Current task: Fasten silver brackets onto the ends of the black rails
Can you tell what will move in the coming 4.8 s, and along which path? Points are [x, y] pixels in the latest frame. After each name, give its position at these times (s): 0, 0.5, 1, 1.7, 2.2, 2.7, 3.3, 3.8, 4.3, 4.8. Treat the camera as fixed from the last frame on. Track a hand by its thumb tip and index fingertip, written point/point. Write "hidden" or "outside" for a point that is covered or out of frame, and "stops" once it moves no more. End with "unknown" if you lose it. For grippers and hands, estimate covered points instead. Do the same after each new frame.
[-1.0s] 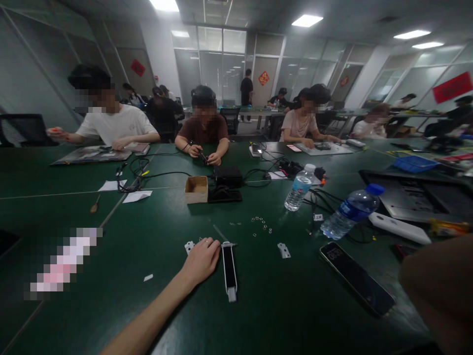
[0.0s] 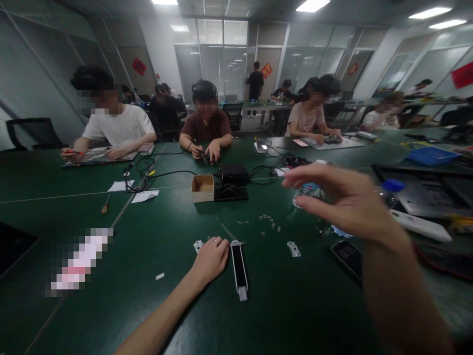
right hand: [279, 200]/[273, 189] [263, 218]/[261, 218] [244, 238]/[243, 241] [247, 243]/[245, 244] [245, 246]/[243, 244] [242, 248]/[240, 244] [243, 247]/[240, 244] [243, 247]/[240, 244] [243, 247]/[240, 243] [275, 225]/[276, 225]

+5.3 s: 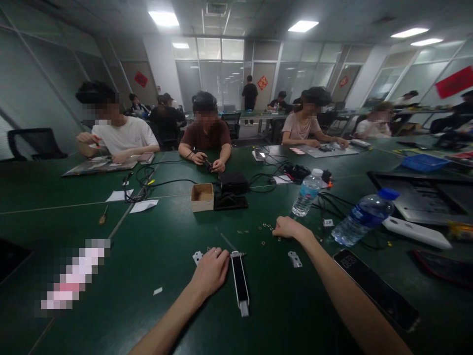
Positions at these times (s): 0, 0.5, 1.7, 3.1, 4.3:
right hand: [275, 235]/[277, 234] [260, 241]/[255, 238] [247, 256]/[242, 255] stops

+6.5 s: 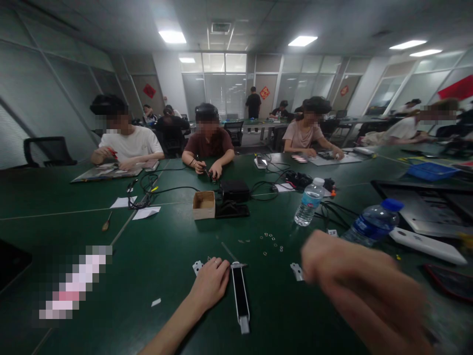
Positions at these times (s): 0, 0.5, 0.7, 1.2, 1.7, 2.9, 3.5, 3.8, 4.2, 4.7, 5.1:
right hand: [290, 248]/[282, 243] [269, 235]/[266, 236] [270, 233]/[266, 235] [272, 233]/[267, 230] [247, 259]/[246, 258] [247, 263]/[244, 263] [249, 262]/[244, 261] [249, 264]/[245, 263] [249, 266]/[245, 263] [246, 266]/[242, 262] [245, 265]/[240, 264]

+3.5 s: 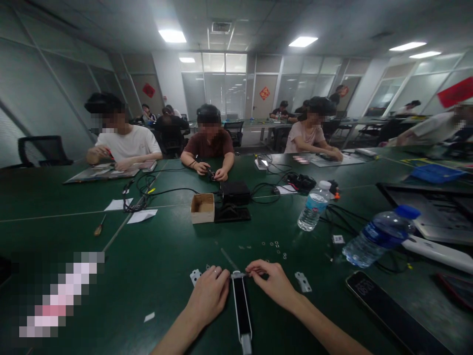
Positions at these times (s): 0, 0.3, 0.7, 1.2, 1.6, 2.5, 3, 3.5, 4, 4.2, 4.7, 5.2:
left hand: [226, 280]/[230, 282] [226, 280]/[231, 281] [227, 280]/[231, 282] [228, 280]/[231, 282] [226, 280]/[232, 280] [225, 281]/[232, 278] [226, 281]/[232, 277] [226, 280]/[232, 277] [227, 280]/[232, 278] [228, 280]/[231, 278] [224, 282]/[230, 274] [217, 273]/[219, 268]
right hand: [251, 273]/[245, 272] [250, 276]/[247, 275] [251, 278]/[247, 274] [247, 278]/[243, 273] [246, 277]/[241, 275] [250, 279]/[245, 276] [248, 278]/[244, 276] [246, 279]/[241, 275] [266, 254]/[262, 247] [278, 241]/[273, 239] [274, 247]/[271, 247] [256, 252]/[253, 246]

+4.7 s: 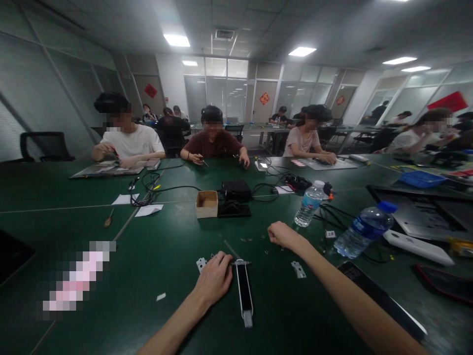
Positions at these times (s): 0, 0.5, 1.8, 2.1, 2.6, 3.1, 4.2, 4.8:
black rail with silver ends: [244, 290] [244, 290] [244, 290] [244, 290] [244, 290] [245, 290] [245, 290] [257, 288]
left hand: [228, 267]/[234, 261] [223, 258]/[224, 254] [225, 268]/[227, 267] [229, 267]/[230, 267] [230, 266]/[232, 266] [230, 266]/[236, 265] [231, 264]/[235, 266] [235, 272]/[240, 277]
right hand: [273, 239]/[270, 239] [257, 242]/[254, 237] [252, 260]/[249, 260] stops

